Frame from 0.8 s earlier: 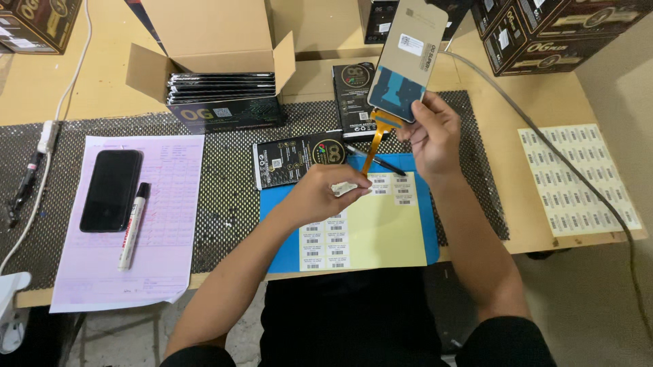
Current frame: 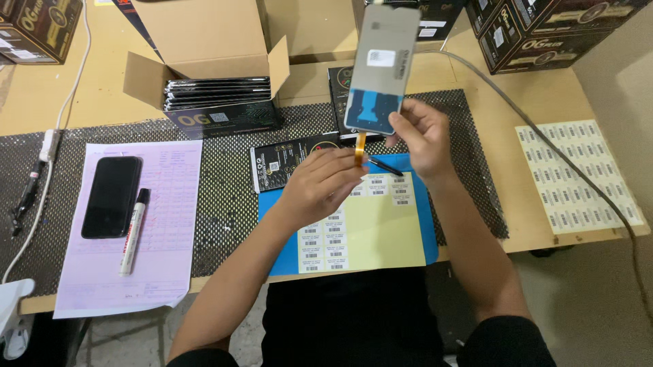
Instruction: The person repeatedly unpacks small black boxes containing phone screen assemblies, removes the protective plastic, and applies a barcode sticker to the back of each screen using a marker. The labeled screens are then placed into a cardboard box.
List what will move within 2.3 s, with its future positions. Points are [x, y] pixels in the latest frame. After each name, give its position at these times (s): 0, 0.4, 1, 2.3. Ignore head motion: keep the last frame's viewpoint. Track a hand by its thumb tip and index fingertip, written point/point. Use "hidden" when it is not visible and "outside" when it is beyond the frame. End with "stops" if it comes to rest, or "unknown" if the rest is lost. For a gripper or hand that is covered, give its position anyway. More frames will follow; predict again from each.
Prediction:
phone screen assembly with orange flex cable: [381, 69] [328, 119] [339, 121] [360, 111]
left hand: [364, 178]/[372, 172] [341, 160]/[355, 157] [334, 154]/[346, 143] [341, 148]/[331, 125]
right hand: [391, 115]/[386, 110] [356, 142]/[346, 140] [354, 146]/[349, 147] [408, 87]/[411, 90]

